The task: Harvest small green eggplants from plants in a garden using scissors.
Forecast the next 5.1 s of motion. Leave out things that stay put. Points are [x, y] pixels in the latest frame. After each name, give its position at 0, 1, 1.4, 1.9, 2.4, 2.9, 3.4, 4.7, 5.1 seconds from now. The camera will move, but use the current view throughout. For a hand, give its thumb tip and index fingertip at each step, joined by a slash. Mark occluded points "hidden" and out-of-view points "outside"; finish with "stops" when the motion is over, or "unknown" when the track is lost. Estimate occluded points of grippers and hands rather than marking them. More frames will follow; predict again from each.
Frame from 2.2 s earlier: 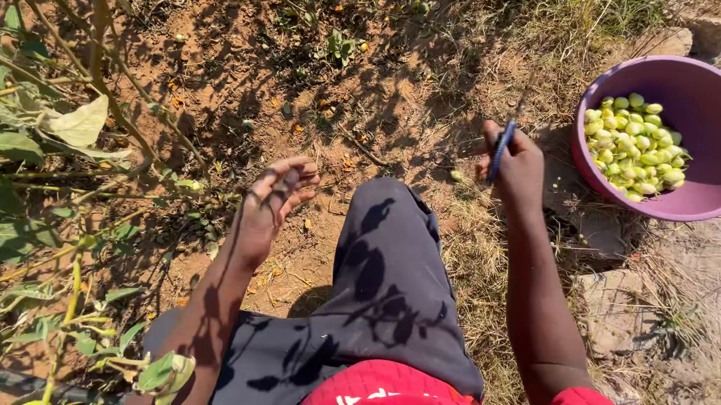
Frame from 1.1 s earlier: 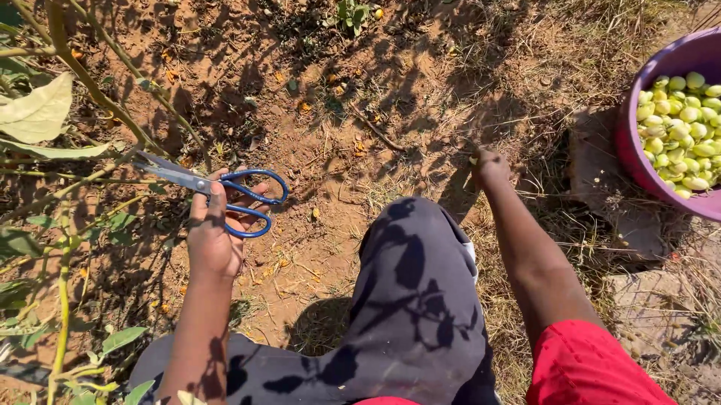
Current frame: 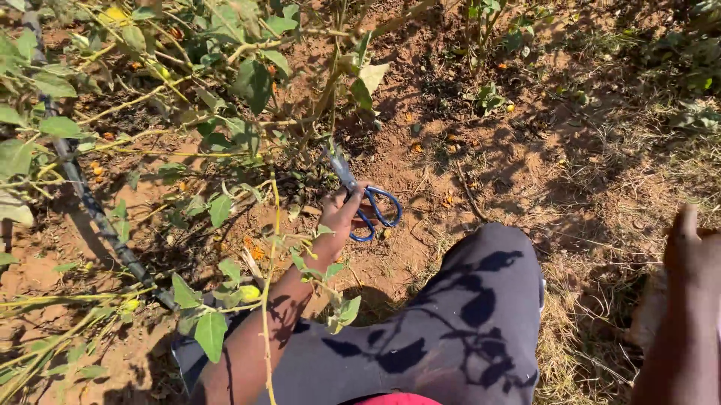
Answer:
blue-handled scissors: [356, 191] [331, 167] [362, 128] [346, 168] [340, 167] [332, 161] [352, 146] [330, 161] [307, 173]
small pale green eggplant: [356, 172] [356, 172] [356, 172] [295, 142] [286, 155] [289, 158] [281, 191] hidden hidden
leafy branch bearing a green eggplant: [265, 298] [265, 298] [265, 298] [265, 298] [265, 298] [265, 298] [265, 298] [108, 188] [129, 175]
left hand: [359, 190]/[370, 184] [336, 178]/[345, 175] [304, 150]/[299, 135] [309, 151]/[302, 142] [306, 153]/[302, 152] [310, 152]/[306, 152] [292, 169]/[300, 171] [188, 178]/[214, 173] [204, 176]/[230, 174]
right hand: [656, 189]/[679, 184] [337, 197]/[343, 172] [347, 133]/[360, 144] [338, 178]/[358, 189] [344, 178]/[349, 189] [329, 169]/[341, 184] [342, 155]/[355, 167] [330, 187]/[330, 180] [317, 197]/[312, 196]

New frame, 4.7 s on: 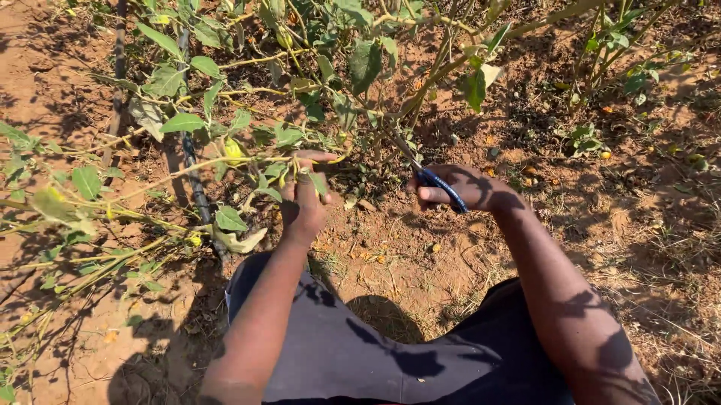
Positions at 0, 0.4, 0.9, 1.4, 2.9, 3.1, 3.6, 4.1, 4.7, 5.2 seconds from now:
blue-handled scissors: [421, 172] [409, 179] [406, 211] [403, 211] [382, 206] [369, 190] [414, 163] [399, 172] [394, 180] [393, 200]
leafy branch bearing a green eggplant: [231, 160] [246, 151] [263, 148] [267, 150] [260, 179] [279, 193] [251, 186] [236, 176] [230, 203] [228, 206]
left hand: [304, 164]/[322, 164] [314, 164]/[332, 167] [322, 174]/[339, 180] [331, 180]/[341, 185] [326, 191]/[341, 191] [344, 215]/[348, 210] [322, 189]/[339, 186] [303, 176]/[319, 173] [305, 178]/[314, 172] [306, 181]/[306, 161]
right hand: [424, 196]/[411, 191] [424, 202]/[401, 202] [455, 195]/[405, 257] [440, 197]/[403, 256] [350, 226]/[353, 207] [338, 207]/[350, 184] [376, 203]/[376, 191] [389, 192]/[404, 181] [395, 196]/[417, 184] [387, 215]/[398, 221]

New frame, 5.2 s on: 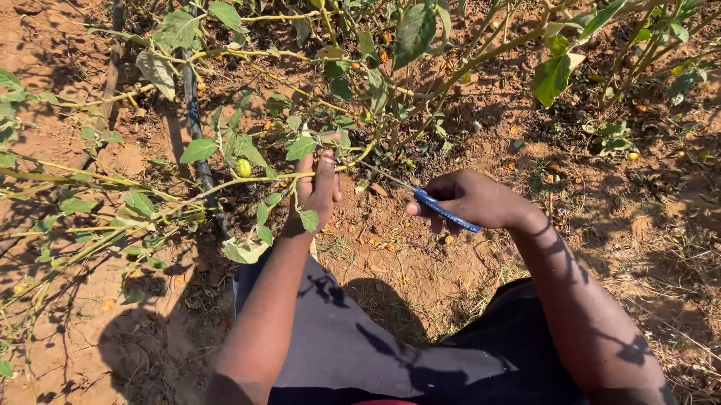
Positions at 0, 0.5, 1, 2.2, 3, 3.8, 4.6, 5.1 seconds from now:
blue-handled scissors: [418, 192] [414, 188] [414, 187] [428, 173] [466, 162] [477, 130] [461, 124] [434, 124]
leafy branch bearing a green eggplant: [242, 180] [243, 181] [245, 184] [244, 184] [281, 223] [294, 248] [268, 216] [243, 212]
left hand: [325, 159]/[326, 137] [325, 157]/[336, 135] [328, 156]/[338, 133] [324, 158]/[335, 141] [347, 182]/[359, 166] [360, 187]/[369, 167] [333, 169]/[348, 152] [306, 172]/[325, 152]
right hand: [410, 209]/[418, 215] [405, 206]/[421, 209] [409, 222]/[433, 202] [422, 220]/[449, 194] [455, 179]/[476, 183] [461, 159]/[488, 158] [442, 143]/[472, 155] [423, 141]/[457, 158]

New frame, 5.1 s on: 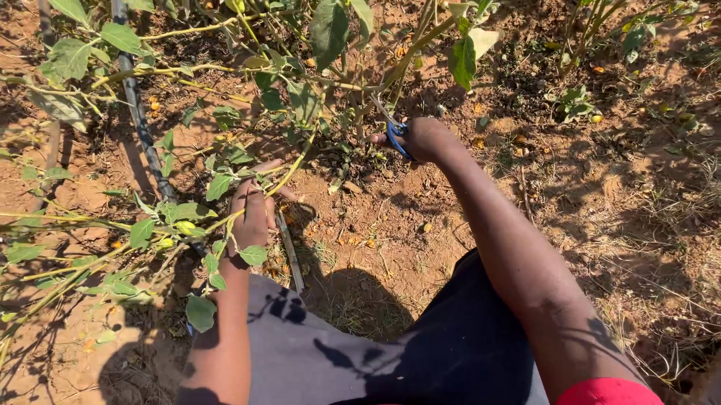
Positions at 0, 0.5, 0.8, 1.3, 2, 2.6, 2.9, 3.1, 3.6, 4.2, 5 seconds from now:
blue-handled scissors: [391, 124] [385, 115] [388, 117] [430, 112] [419, 87] [435, 121] [447, 126] [447, 128] [440, 123] [413, 156] [471, 101]
leafy branch bearing a green eggplant: [197, 234] [228, 261] [223, 257] [221, 254] [219, 259] [218, 244] [216, 246] [225, 255] [205, 185] [230, 215] [571, 180]
left hand: [260, 185]/[278, 163] [296, 200]/[307, 174] [293, 196]/[305, 170] [290, 198]/[304, 176] [279, 201]/[300, 170] [280, 183]/[298, 164] [282, 181]/[303, 159] [290, 186]/[309, 163] [235, 161]/[246, 177] [311, 148]/[305, 142] [462, 151]/[460, 118]
right hand: [382, 141]/[418, 154] [374, 120]/[405, 127] [381, 125]/[408, 138] [441, 92]/[416, 140] [412, 74]/[406, 112] [430, 130]/[438, 148] [444, 135]/[447, 154] [445, 138]/[443, 156] [440, 138]/[437, 152] [432, 182]/[400, 176] [480, 128]/[422, 153]

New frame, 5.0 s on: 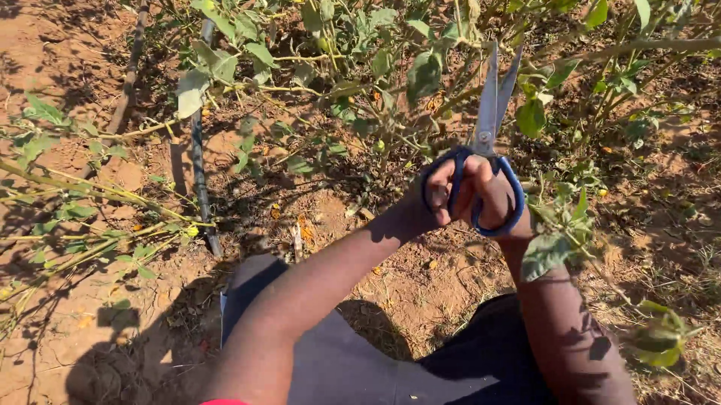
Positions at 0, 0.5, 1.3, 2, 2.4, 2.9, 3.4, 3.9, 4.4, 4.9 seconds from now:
blue-handled scissors: [482, 149] [509, 136] [531, 151] [502, 151] [491, 151] [490, 150] [492, 150] [469, 164] [502, 159] [590, 134]
leafy branch bearing a green eggplant: [563, 231] [579, 196] [599, 211] [580, 209] [576, 210] [577, 212] [586, 215] [565, 218] [549, 232] [610, 215]
wilted yellow leaf: [347, 88] [347, 88] [347, 88] [370, 64] [380, 236] [401, 308] stops
thin branch with small leaves: hidden [281, 148] [281, 148] [281, 148] [281, 148] [333, 135] [334, 140] [338, 137] [346, 118] [349, 117]
left hand: [468, 192]/[469, 163] [337, 179]/[338, 172] [363, 166]/[360, 151] [349, 53]/[350, 53] [366, 185]/[371, 162] [321, 108]/[321, 103] [319, 129]/[315, 111] [328, 141]/[324, 141] [330, 117]/[337, 91] [326, 112]/[339, 98]
right hand: [488, 171]/[434, 187] [526, 150]/[466, 168] [541, 165]/[486, 174] [501, 170]/[461, 175] [484, 167]/[455, 179] [484, 167]/[452, 172] [482, 166]/[455, 173] [458, 181]/[442, 184] [521, 193]/[442, 180] [613, 138]/[541, 151]

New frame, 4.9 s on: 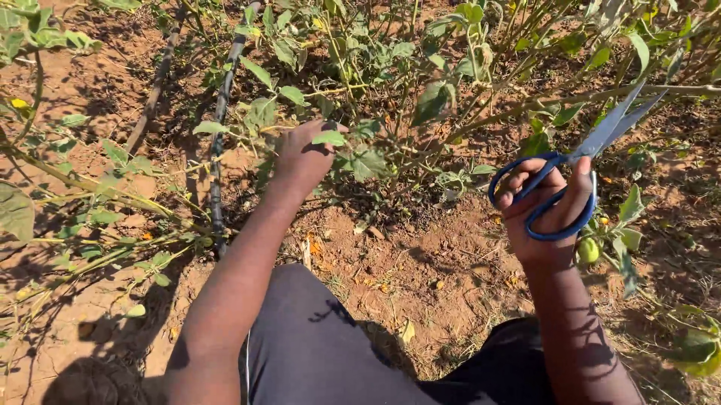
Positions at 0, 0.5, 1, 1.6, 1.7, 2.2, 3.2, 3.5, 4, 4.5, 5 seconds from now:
blue-handled scissors: [575, 161] [569, 158] [532, 170] [416, 222] [407, 226] [356, 239] [321, 217] [322, 213] [324, 212] [329, 208] [336, 209]
leafy branch bearing a green eggplant: [603, 239] [596, 241] [572, 251] [483, 281] [471, 283] [430, 294] stops
thin branch with small leaves: [349, 146] [296, 175] [291, 173] [295, 187] [296, 191] [288, 206] [289, 176] [293, 177] [295, 174] [299, 177] [294, 171]
left hand: [328, 141]/[340, 129] [257, 166]/[254, 175] [270, 147]/[263, 142] [273, 157]/[260, 156] [272, 167]/[261, 170] [279, 180]/[285, 175] [271, 177]/[281, 174] [276, 180]/[288, 172] [282, 175]/[293, 171] [286, 175]/[290, 186] [282, 157]/[278, 193]
right hand: [596, 164]/[530, 177] [581, 162]/[523, 173] [535, 176]/[489, 182] [404, 228]/[398, 226] [393, 236]/[388, 236] [344, 249]/[355, 258] [305, 228]/[329, 235] [306, 222]/[333, 231] [311, 220]/[335, 227] [314, 214]/[340, 225] [326, 225]/[346, 217]

